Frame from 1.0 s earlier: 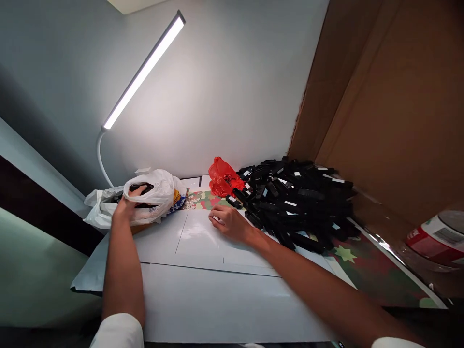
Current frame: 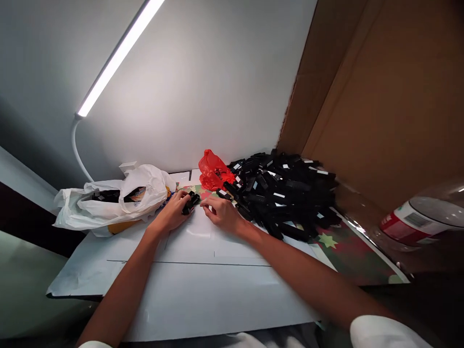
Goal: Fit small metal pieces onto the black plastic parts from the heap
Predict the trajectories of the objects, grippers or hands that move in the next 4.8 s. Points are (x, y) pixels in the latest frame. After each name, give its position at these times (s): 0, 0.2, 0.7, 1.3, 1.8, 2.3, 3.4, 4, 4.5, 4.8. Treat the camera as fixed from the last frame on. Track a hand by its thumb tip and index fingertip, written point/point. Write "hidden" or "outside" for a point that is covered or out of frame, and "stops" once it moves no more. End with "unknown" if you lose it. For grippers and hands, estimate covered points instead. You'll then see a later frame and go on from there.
black plastic part with white label: hidden hidden (197, 188) (208, 203) stops
small metal piece: hidden hidden hidden hidden hidden (211, 261) (209, 199) stops
left hand: (190, 209)/(194, 203) (193, 207)/(192, 201) (196, 178)/(197, 186) (218, 199)/(211, 197) (212, 194)/(210, 199) (206, 192)/(211, 206) (208, 190)/(210, 208) (209, 192)/(211, 205) stops
right hand: (205, 207)/(199, 208) (206, 209)/(200, 210) (205, 269)/(211, 253) (210, 262)/(210, 257) (214, 263)/(214, 259) (213, 263)/(208, 260) (208, 198)/(212, 197) (209, 198)/(213, 197) (208, 200)/(212, 201) (208, 200)/(212, 201)

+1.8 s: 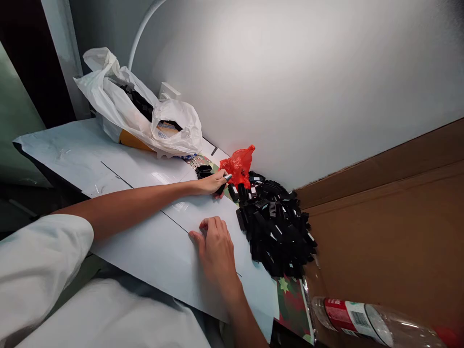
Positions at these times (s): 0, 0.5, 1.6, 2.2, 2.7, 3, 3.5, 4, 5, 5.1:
black plastic part with white label: (223, 185) (223, 183) (223, 185) (223, 183) (225, 184) (225, 184) (224, 185) (221, 182) (214, 174) (214, 172)
small metal piece: hidden (196, 228) (234, 181) (235, 179) (234, 180) (233, 179) (231, 181) (231, 173) (238, 168) (239, 169)
left hand: (231, 178)/(226, 180) (236, 173)/(225, 186) (232, 172)/(223, 187) (231, 175)/(225, 186) (230, 176)/(226, 186) (229, 177)/(225, 186) (230, 178)/(224, 188) (234, 176)/(224, 187) (222, 165)/(220, 175) (221, 166)/(219, 174)
right hand: (195, 231)/(199, 229) (196, 231)/(195, 226) (236, 179)/(236, 181) (234, 180)/(234, 182) (232, 181)/(230, 184) (231, 181)/(229, 184) (231, 180)/(230, 183) (231, 174)/(237, 172) (237, 167)/(239, 169) (236, 168)/(240, 170)

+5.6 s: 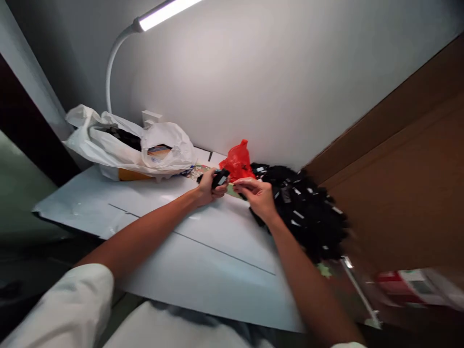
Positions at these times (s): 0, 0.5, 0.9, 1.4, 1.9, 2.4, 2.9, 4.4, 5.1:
black plastic part with white label: (220, 179) (227, 181) (232, 181) (231, 181) (231, 183) (233, 182) (234, 184) (233, 179) (232, 178)
left hand: (220, 170)/(224, 180) (233, 176)/(229, 180) (233, 183)/(230, 183) (231, 186)/(231, 183) (232, 186)/(232, 185) (237, 184)/(232, 185) (238, 188)/(233, 186) (247, 180)/(234, 181) (244, 177)/(234, 180)
right hand: (232, 188)/(232, 185) (240, 181)/(242, 180) (241, 179)/(241, 179) (239, 182)/(239, 180) (240, 182)/(238, 181) (243, 175)/(239, 180) (243, 177)/(236, 182) (242, 172)/(229, 174) (244, 169)/(232, 176)

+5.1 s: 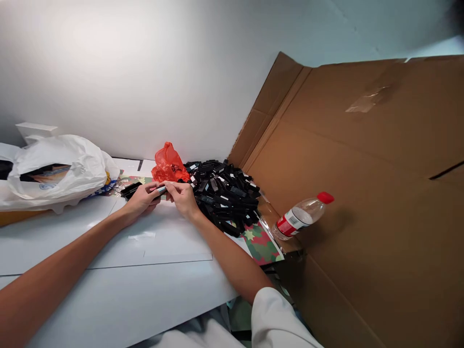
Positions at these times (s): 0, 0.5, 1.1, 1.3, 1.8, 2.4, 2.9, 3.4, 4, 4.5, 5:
black plastic part with white label: (158, 191) (157, 198) (156, 199) (157, 202) (158, 200) (154, 192) (156, 194) (162, 205) (162, 212) stops
left hand: (169, 188)/(162, 193) (167, 191)/(162, 196) (165, 194)/(167, 195) (165, 200)/(166, 197) (166, 203)/(164, 198) (160, 195)/(155, 193) (155, 192)/(159, 195) (164, 201)/(163, 208) (165, 212)/(166, 218) unknown
right hand: (165, 180)/(159, 190) (168, 182)/(173, 199) (165, 189)/(176, 205) (165, 190)/(178, 207) (165, 193)/(174, 207) (169, 197)/(167, 200) (163, 201)/(161, 199) (145, 182)/(143, 182) (140, 190)/(141, 188) (144, 193)/(146, 188) (143, 185)/(143, 185)

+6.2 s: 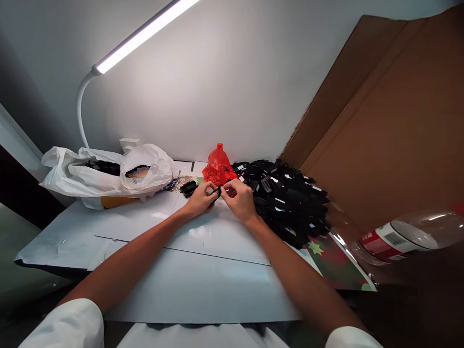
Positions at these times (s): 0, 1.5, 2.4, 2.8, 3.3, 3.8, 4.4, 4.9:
left hand: (222, 191)/(216, 192) (221, 186)/(216, 191) (220, 186)/(217, 195) (222, 189)/(217, 199) (221, 191)/(211, 205) (219, 187)/(215, 198) (217, 190)/(213, 201) (218, 193)/(214, 204)
right hand: (222, 187)/(223, 192) (219, 189)/(214, 185) (219, 188)/(214, 184) (223, 180)/(223, 195) (221, 184)/(230, 201) (222, 178)/(232, 196) (212, 186)/(221, 200) (213, 184)/(219, 202)

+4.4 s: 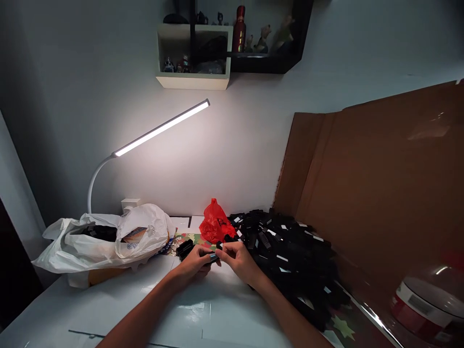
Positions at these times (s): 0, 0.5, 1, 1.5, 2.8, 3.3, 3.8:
black plastic part with white label: (213, 255) (214, 262) (211, 261) (209, 260) (215, 254) (216, 257) (270, 218)
left hand: (219, 254)/(216, 267) (220, 258)/(218, 272) (218, 257)/(214, 271) (216, 256)/(213, 267) (221, 251)/(217, 262) (222, 252)/(220, 252) (202, 244)/(203, 240)
right hand: (213, 251)/(225, 266) (215, 247)/(223, 269) (209, 250)/(224, 265) (209, 250)/(223, 262) (221, 247)/(223, 257) (222, 247)/(226, 255) (270, 219)/(265, 228)

